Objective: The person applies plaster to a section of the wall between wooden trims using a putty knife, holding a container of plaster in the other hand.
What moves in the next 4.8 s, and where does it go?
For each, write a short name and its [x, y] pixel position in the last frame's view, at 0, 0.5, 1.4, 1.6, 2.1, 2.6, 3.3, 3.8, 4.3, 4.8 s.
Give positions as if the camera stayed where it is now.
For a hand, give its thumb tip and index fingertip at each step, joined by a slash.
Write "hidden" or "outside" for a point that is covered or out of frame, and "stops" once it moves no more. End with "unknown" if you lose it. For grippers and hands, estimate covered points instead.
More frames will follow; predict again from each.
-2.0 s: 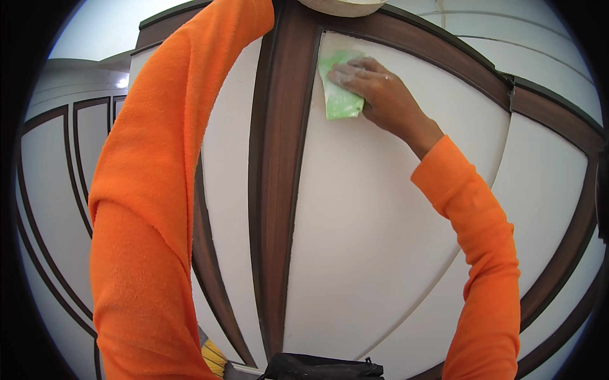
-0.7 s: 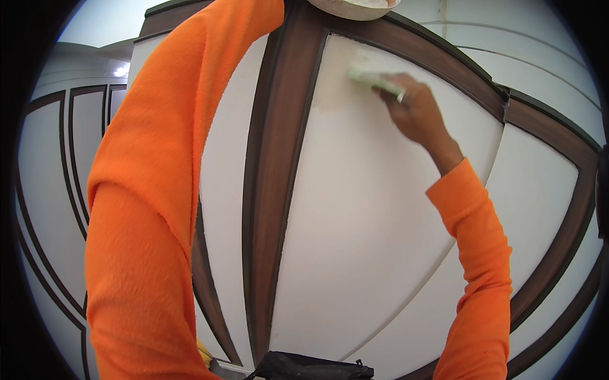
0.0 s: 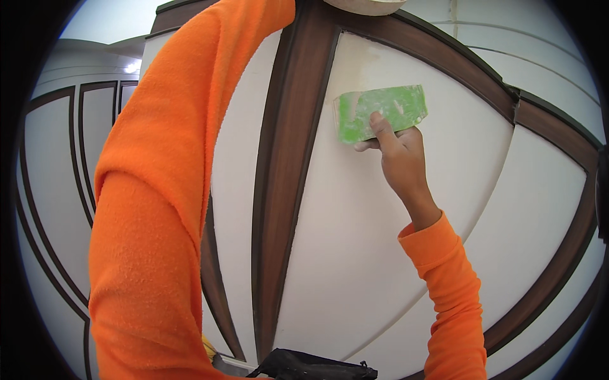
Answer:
green plastic putty scraper: [381, 111] [399, 114] [423, 223] [387, 254] [314, 271] [294, 299] [378, 228] [387, 226] [370, 233] [365, 163]
white bowl of plaster: [365, 4] [347, 1] [282, 235] [267, 292] [282, 297] [280, 292] [219, 279] [125, 209] [123, 186] [128, 182]
left hand: outside outside [238, 205]/[240, 188] [232, 269]/[236, 268] [246, 286]/[255, 290] [252, 284]/[257, 291] [174, 266]/[193, 263] [109, 209]/[119, 211] [128, 178]/[134, 186] [131, 184]/[137, 196]
right hand: [375, 113]/[362, 118] [398, 115]/[383, 121] [425, 227]/[416, 226] [388, 258]/[379, 255] [314, 279]/[309, 279] [297, 302]/[295, 305] [373, 238]/[368, 230] [385, 237]/[380, 233] [378, 233]/[371, 223] [383, 159]/[361, 156]

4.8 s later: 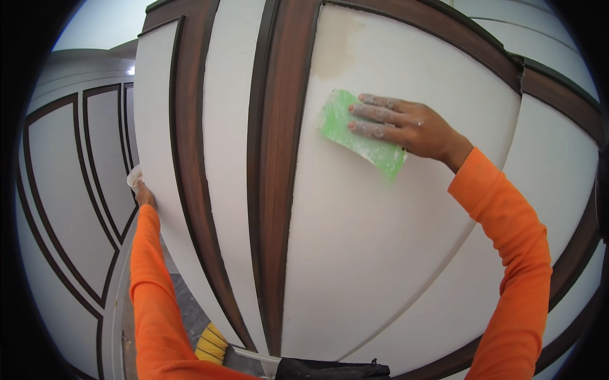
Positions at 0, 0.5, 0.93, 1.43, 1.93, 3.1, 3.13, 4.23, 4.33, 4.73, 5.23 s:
green plastic putty scraper: [360, 136] [359, 92] [358, 82] [359, 42] [335, 75] [322, 127] [321, 144] [320, 196] [315, 221] [391, 67] [352, 24]
right hand: [379, 131]/[354, 128] [377, 79]/[349, 82] [385, 73]/[353, 74] [386, 50]/[356, 25] [362, 74]/[336, 63] [349, 129]/[326, 116] [346, 143]/[324, 130] [338, 192]/[323, 184] [330, 218]/[316, 211] [377, 80]/[379, 76] [358, 21]/[344, 11]

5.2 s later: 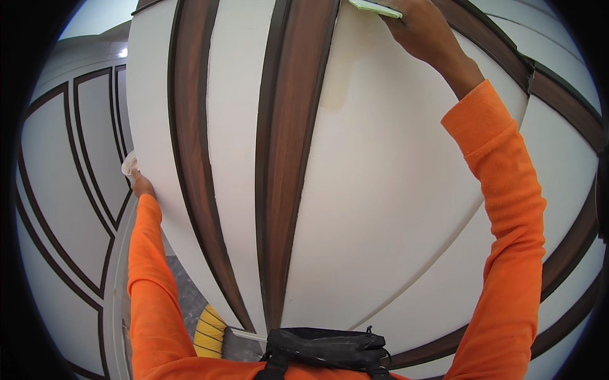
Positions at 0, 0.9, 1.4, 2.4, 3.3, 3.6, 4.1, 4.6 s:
green plastic putty scraper: [375, 8] [364, 22] [362, 35] [344, 15] [392, 30] [356, 16] [359, 46] [398, 48]
right hand: [382, 5]/outside [382, 30]/[359, 2] [382, 44]/[360, 32] [369, 20]/[349, 7] [387, 32]/[371, 15] [372, 36]/outside [326, 26]/outside [357, 33]/[357, 24]

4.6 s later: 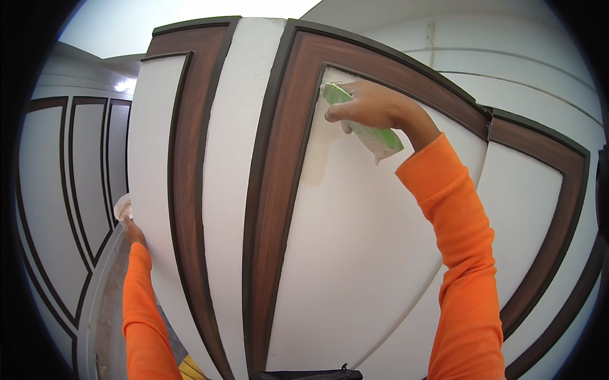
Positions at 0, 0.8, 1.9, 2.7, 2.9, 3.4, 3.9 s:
green plastic putty scraper: [367, 128] [355, 149] [356, 100] [341, 140] [352, 126] [376, 88] [327, 217]
right hand: [334, 119]/[335, 106] [368, 164]/[340, 115] [372, 110]/[350, 88] [354, 141]/[333, 138] [360, 127]/[347, 117] [375, 97]/[369, 85] [343, 214]/[320, 208]

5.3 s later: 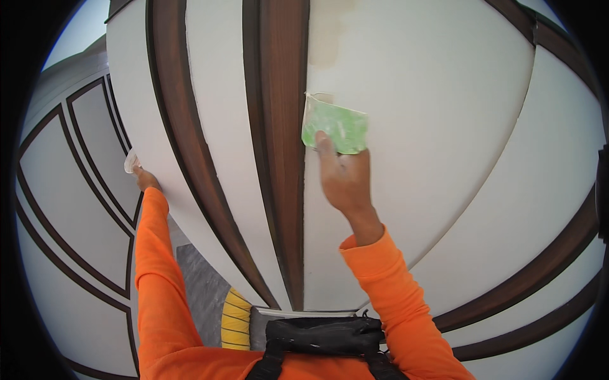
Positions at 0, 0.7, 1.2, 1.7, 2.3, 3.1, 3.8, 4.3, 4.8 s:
green plastic putty scraper: [335, 125] [320, 142] [333, 120] [325, 203] [323, 162] [300, 169] [324, 136] [320, 206] [319, 211]
right hand: [322, 135]/[319, 117] [337, 146]/[324, 128] [354, 121]/[333, 99] [338, 202]/[322, 186] [346, 167]/[321, 151] [299, 185]/[305, 160] [345, 140]/[322, 117] [333, 207]/[317, 189] [332, 211]/[314, 196]

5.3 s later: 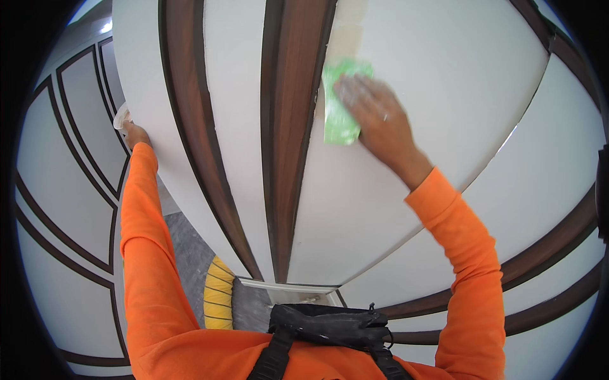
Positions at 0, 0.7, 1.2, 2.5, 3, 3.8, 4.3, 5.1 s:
green plastic putty scraper: [344, 103] [347, 87] [374, 27] [321, 149] [356, 150] [337, 153] [337, 182] [340, 183]
right hand: [364, 109]/[340, 85] [370, 94]/[343, 69] [397, 55]/[368, 21] [317, 169]/[332, 138] [342, 162]/[344, 145] [350, 160]/[334, 137] [351, 186]/[332, 168] [354, 185]/[334, 174]

